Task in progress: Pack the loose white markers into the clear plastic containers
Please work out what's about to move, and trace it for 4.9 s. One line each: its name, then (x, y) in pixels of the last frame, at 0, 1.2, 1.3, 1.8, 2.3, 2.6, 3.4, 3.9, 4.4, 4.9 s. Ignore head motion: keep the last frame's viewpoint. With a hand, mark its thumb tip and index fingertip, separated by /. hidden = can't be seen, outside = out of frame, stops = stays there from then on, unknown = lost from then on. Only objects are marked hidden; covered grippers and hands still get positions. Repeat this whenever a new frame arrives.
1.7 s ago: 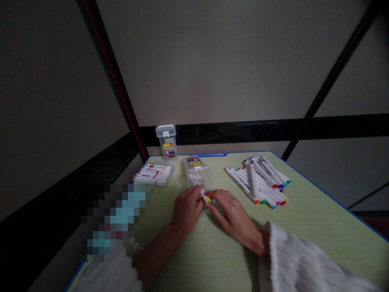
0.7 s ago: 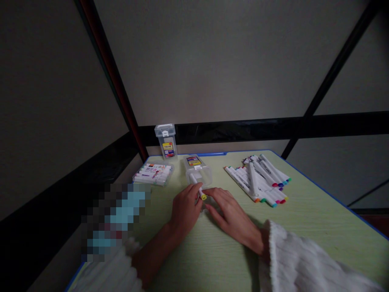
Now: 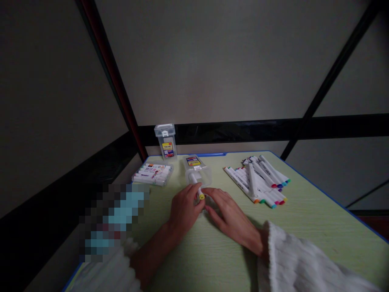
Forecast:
white marker with yellow ends: (197, 186) (194, 181) (194, 181) (192, 178) (191, 178) (192, 179) (194, 178) (198, 181) stops
white marker with orange ends: (238, 182) (238, 182) (238, 182) (238, 182) (238, 182) (238, 182) (238, 182) (230, 176) (227, 178) (230, 181)
clear plastic container with open hinged lid: (198, 176) (198, 176) (198, 176) (198, 176) (198, 176) (198, 177) (200, 178) (205, 179) stops
left hand: (199, 197)/(202, 185) (198, 193)/(202, 186) (197, 192)/(201, 185) (194, 189)/(197, 183) (195, 191)/(196, 182) (195, 192)/(196, 181) (196, 195)/(200, 182) (201, 198)/(205, 185) stops
right hand: (209, 208)/(200, 193) (210, 208)/(200, 193) (210, 208)/(200, 193) (211, 205)/(203, 199) (224, 193)/(217, 189) (230, 194)/(224, 191) (231, 192)/(224, 186) (231, 191)/(225, 187) (238, 192)/(226, 184) (237, 197)/(224, 177)

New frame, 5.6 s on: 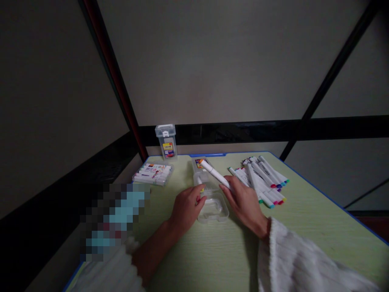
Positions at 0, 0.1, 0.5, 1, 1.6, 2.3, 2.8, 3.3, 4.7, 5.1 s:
white marker with orange ends: (218, 177) (217, 178) (207, 188) stops
left hand: (203, 198)/(206, 187) (204, 197)/(206, 187) (204, 194)/(199, 180) (205, 192)/(201, 184) (200, 182)/(198, 185) (194, 180)/(193, 184) stops
right hand: (222, 186)/(221, 183) (221, 188)/(219, 186) (216, 196)/(212, 191) (214, 198)/(211, 194) (214, 197)/(210, 191) (214, 196)/(212, 192) (214, 196)/(211, 193) (214, 196)/(211, 194) (213, 199)/(211, 197) (213, 199)/(210, 197)

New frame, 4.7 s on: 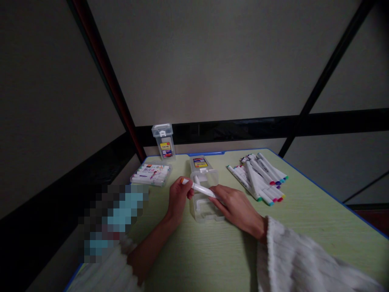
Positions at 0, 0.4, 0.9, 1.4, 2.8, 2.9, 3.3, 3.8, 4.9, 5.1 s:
white marker with orange ends: (202, 190) (202, 190) (196, 188) stops
left hand: (193, 181)/(192, 185) (193, 182)/(192, 185) (182, 176)/(181, 184) (177, 175)/(178, 179) (179, 175)/(178, 182) stops

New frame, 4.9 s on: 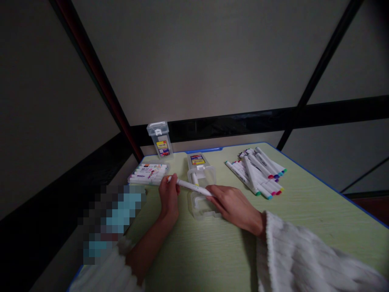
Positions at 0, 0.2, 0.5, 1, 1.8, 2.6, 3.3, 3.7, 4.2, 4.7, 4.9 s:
white marker with orange ends: (191, 187) (191, 186) (192, 187) (192, 187) (192, 188) (193, 186) (200, 199) (209, 202) (214, 202) (211, 197) (210, 194)
left hand: (177, 174)/(176, 182) (177, 174)/(176, 181) (177, 175)/(176, 182) (177, 174)/(176, 182) (178, 175)/(176, 182) (178, 174)/(178, 181) (189, 178)/(182, 179) (191, 186)/(191, 186) (200, 197)/(205, 190) (205, 208)/(207, 211) (208, 211)/(209, 215)
right hand: (208, 197)/(208, 197) (208, 197)/(208, 197) (207, 198)/(207, 197) (207, 199)/(207, 198) (207, 199)/(209, 199) (208, 194)/(208, 194) (209, 219)/(203, 213) (211, 221)/(210, 216) (215, 222)/(212, 218) (217, 212)/(208, 209) (216, 210)/(208, 209)

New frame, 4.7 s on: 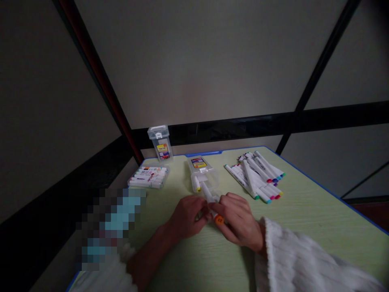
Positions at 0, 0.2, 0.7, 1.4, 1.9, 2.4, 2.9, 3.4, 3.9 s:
white marker with orange ends: (210, 200) (209, 198) (206, 191) (204, 186) (203, 184) (202, 184) (202, 182) stops
right hand: (215, 216)/(207, 212) (214, 214)/(207, 212) (210, 205)/(205, 203) (205, 200)/(201, 191) (206, 200)/(200, 192) (207, 199)/(201, 191) (208, 199)/(202, 189) (207, 200)/(200, 186) (209, 200)/(201, 190)

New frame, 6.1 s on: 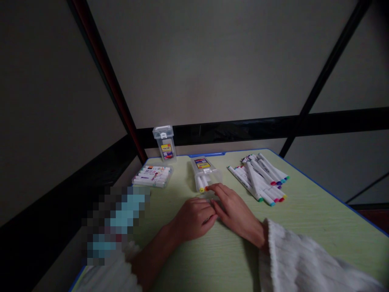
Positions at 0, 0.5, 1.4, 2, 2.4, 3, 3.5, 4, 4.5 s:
right hand: (215, 202)/(206, 191) (215, 201)/(205, 191) (215, 202)/(204, 191) (215, 201)/(205, 191) (216, 202)/(205, 192) (216, 202)/(204, 190) (218, 202)/(207, 191) (221, 193)/(216, 193) (226, 192)/(223, 195)

